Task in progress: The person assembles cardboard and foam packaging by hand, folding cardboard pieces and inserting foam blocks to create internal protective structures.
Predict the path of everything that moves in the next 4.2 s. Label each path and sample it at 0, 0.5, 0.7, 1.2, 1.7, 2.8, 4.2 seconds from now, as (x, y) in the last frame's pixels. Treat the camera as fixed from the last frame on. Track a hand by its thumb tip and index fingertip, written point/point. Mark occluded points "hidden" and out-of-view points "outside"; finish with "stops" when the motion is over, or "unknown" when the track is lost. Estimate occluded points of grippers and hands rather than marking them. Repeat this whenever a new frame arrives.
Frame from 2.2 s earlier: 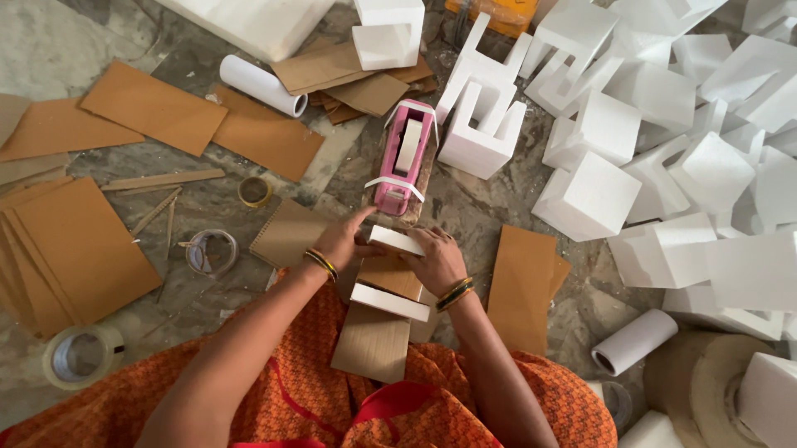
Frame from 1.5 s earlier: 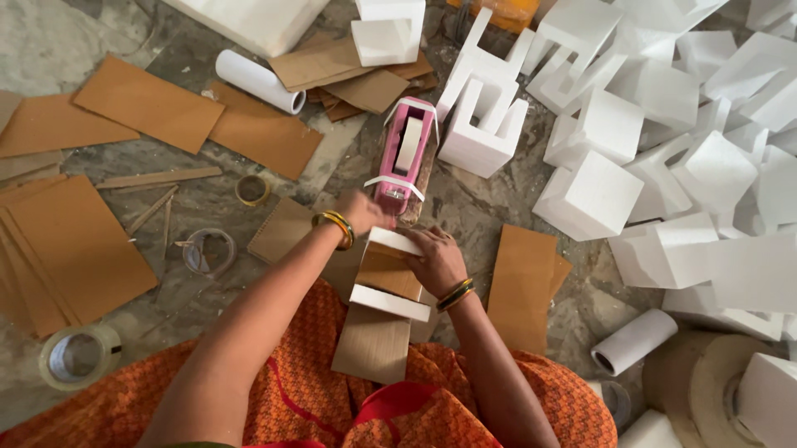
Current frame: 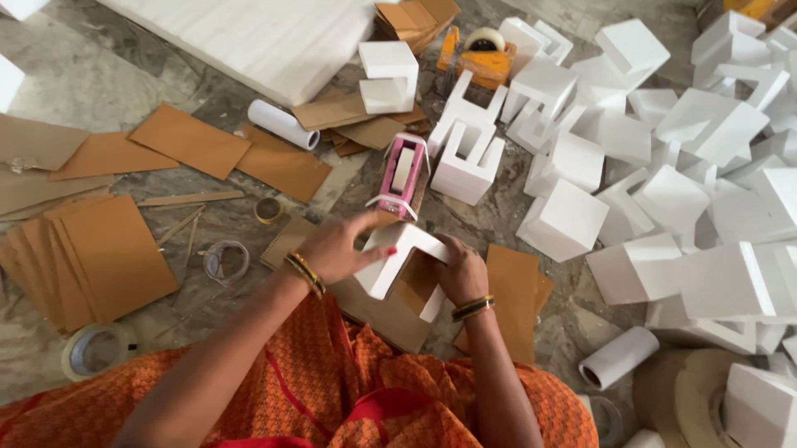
white foam U-block with cardboard lining and wrap: (403, 268) (388, 286) (390, 281) (406, 304) (400, 272) (382, 291) (385, 278)
left hand: (393, 254)/(380, 210) (390, 272)/(400, 247) (381, 270)/(379, 195) (386, 277)/(385, 254) (372, 265)/(361, 271) (366, 274)/(371, 254) (340, 251)/(344, 232)
right hand: (435, 262)/(434, 236) (408, 263)/(432, 215) (408, 271)/(410, 238) (411, 262)/(416, 233) (427, 256)/(430, 235) (399, 282)/(403, 238) (404, 264)/(408, 243)

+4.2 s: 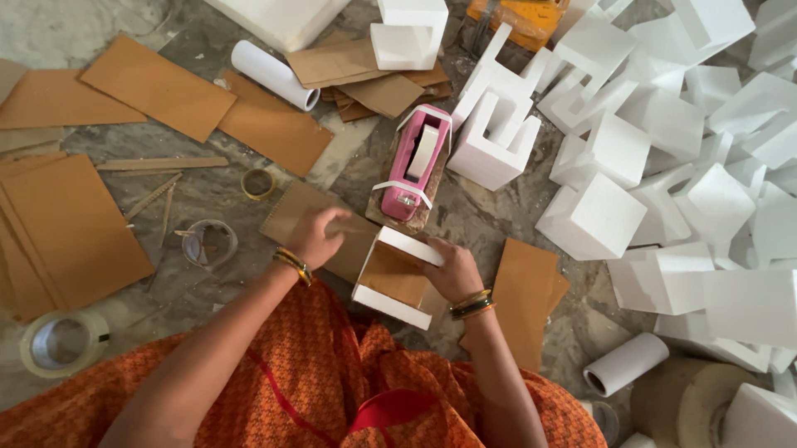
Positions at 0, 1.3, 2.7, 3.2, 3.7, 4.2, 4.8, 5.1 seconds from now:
white foam U-block with cardboard lining and wrap: (397, 276) (399, 279) (408, 276) (391, 265) (394, 257) (396, 254) (394, 250) (385, 255)
left hand: (345, 238)/(351, 216) (378, 257)/(372, 213) (368, 231)/(358, 216) (401, 225)/(409, 216) (396, 225)/(406, 217) (397, 223)/(404, 215) (387, 228)/(402, 210) (385, 223)/(399, 209)
right hand: (420, 262)/(425, 239) (421, 266)/(420, 239) (430, 261)/(433, 238) (399, 249)/(403, 224) (460, 177)/(453, 179) (441, 234)/(439, 233) (424, 239)/(422, 245) (410, 239)/(422, 227)

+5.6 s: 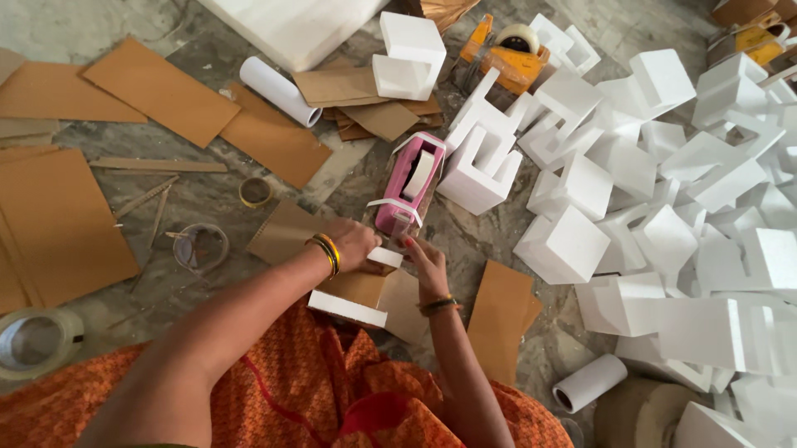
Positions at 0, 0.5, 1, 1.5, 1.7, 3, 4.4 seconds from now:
white foam U-block with cardboard lining and wrap: (355, 283) (358, 282) (366, 257) (382, 266) (380, 261) (367, 260) (396, 295)
left hand: (380, 265)/(368, 250) (385, 270)/(368, 248) (369, 250)/(352, 231) (368, 217)/(357, 201) (397, 187)/(379, 190) (384, 293)/(380, 272) (377, 251)/(361, 234)
right hand: (413, 241)/(405, 235) (394, 259)/(385, 244) (406, 272)/(404, 269) (391, 264)/(436, 230) (390, 275)/(436, 231) (390, 282)/(418, 237) (419, 313)/(451, 274)

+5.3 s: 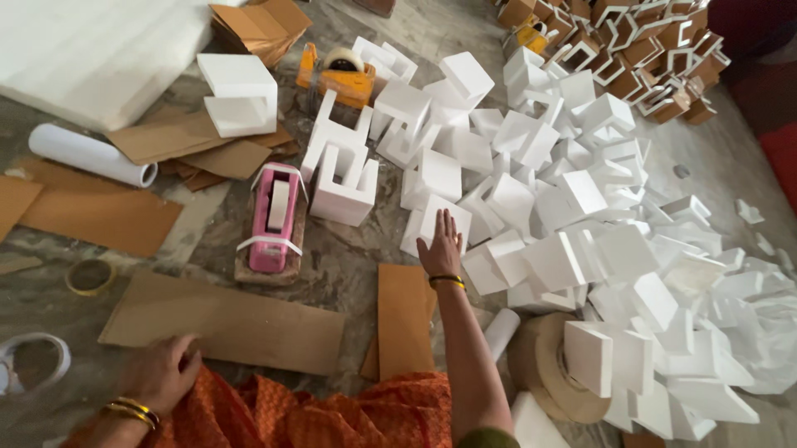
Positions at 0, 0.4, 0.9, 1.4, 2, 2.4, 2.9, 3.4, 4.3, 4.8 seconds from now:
white foam U-block: (436, 228) (420, 239) (276, 330) (264, 355) (187, 356) (225, 325) (230, 335) (232, 352) (268, 350) (254, 363)
orange-brown cardboard strip: (405, 321) (405, 321) (405, 321) (405, 321) (405, 321) (405, 321) (405, 321) (405, 321) (402, 306) (399, 278)
left hand: (199, 352)/(195, 334) (195, 352)/(196, 335) (180, 326)/(140, 295) (168, 321)/(126, 292) (220, 314)/(200, 301) (234, 317)/(207, 300) (228, 320)/(205, 307) (274, 377)/(238, 294) (275, 383)/(278, 305) (278, 381)/(274, 303)
right hand: (420, 241)/(441, 212) (418, 256)/(443, 219) (294, 322)/(323, 275) (339, 330)/(355, 276) (265, 316)/(284, 255) (346, 296)/(362, 269) (353, 316)/(360, 299) (301, 333)/(321, 293) (389, 312)/(427, 290) (377, 309)/(416, 271)

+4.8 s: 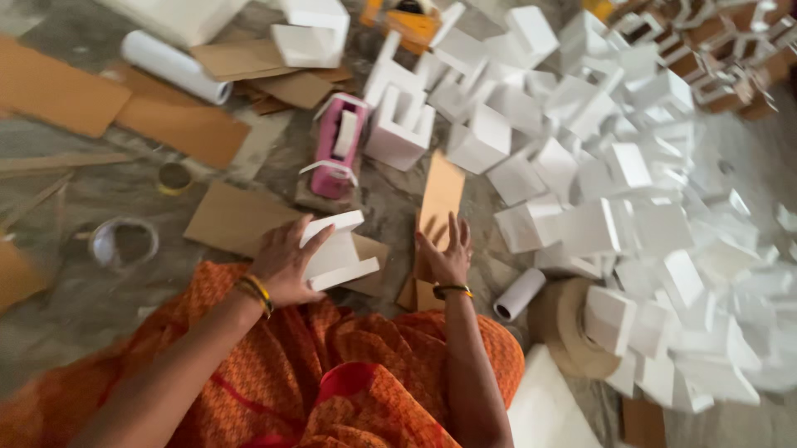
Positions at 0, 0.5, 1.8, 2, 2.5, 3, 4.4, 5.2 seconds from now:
white foam U-block: (336, 251) (310, 269) (327, 247) (330, 247) (324, 244) (312, 242) (314, 250) (311, 254)
orange-brown cardboard strip: (437, 224) (340, 262) (328, 244) (329, 242) (323, 243) (315, 238) (318, 245) (316, 249)
long tan cardboard strip: (284, 236) (284, 236) (284, 236) (284, 236) (282, 236) (309, 285) (304, 292) (301, 295)
left hand: (325, 293)/(331, 222) (322, 296)/(323, 242) (322, 294)/(321, 226) (317, 300)/(315, 222) (310, 298)/(310, 215) (324, 246)/(313, 184) (317, 227)/(312, 208) (308, 221)/(311, 212)
right hand: (412, 251)/(451, 221) (334, 297)/(344, 252) (321, 278)/(313, 277) (378, 230)/(370, 214) (347, 240)/(337, 219) (337, 223)/(338, 202) (357, 215)/(348, 216) (347, 237)/(338, 213)

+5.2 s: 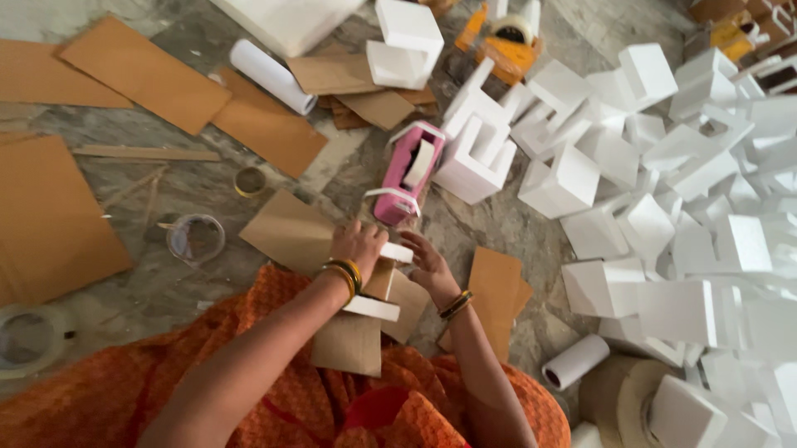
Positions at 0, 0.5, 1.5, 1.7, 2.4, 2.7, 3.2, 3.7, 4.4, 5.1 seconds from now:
white foam U-block: (372, 280) (382, 283) (381, 290) (382, 290) (383, 293) (384, 293) (381, 293) (388, 276) (408, 275) (377, 301)
orange-brown cardboard strip: (377, 280) (384, 283) (380, 287) (382, 292) (379, 292) (382, 290) (377, 291) (383, 273) (412, 288) (375, 308)
long tan cardboard strip: (354, 319) (365, 325) (366, 328) (367, 333) (362, 333) (367, 330) (366, 333) (363, 323) (399, 243) (372, 306)
left hand: (376, 247)/(381, 238) (374, 252)/(384, 246) (386, 251)/(380, 249) (379, 271)/(371, 248) (365, 254)/(377, 238) (398, 224)/(381, 231) (376, 249)/(362, 248) (355, 269)/(356, 267) (392, 297)/(393, 236) (373, 270)/(378, 248)
right hand: (411, 268)/(407, 242) (408, 281)/(416, 255) (394, 270)/(402, 250) (395, 272)/(402, 253) (398, 275)/(405, 253) (397, 276)/(405, 252) (394, 277)/(398, 256) (414, 269)/(425, 247) (428, 264)/(433, 248) (411, 291)/(428, 238)

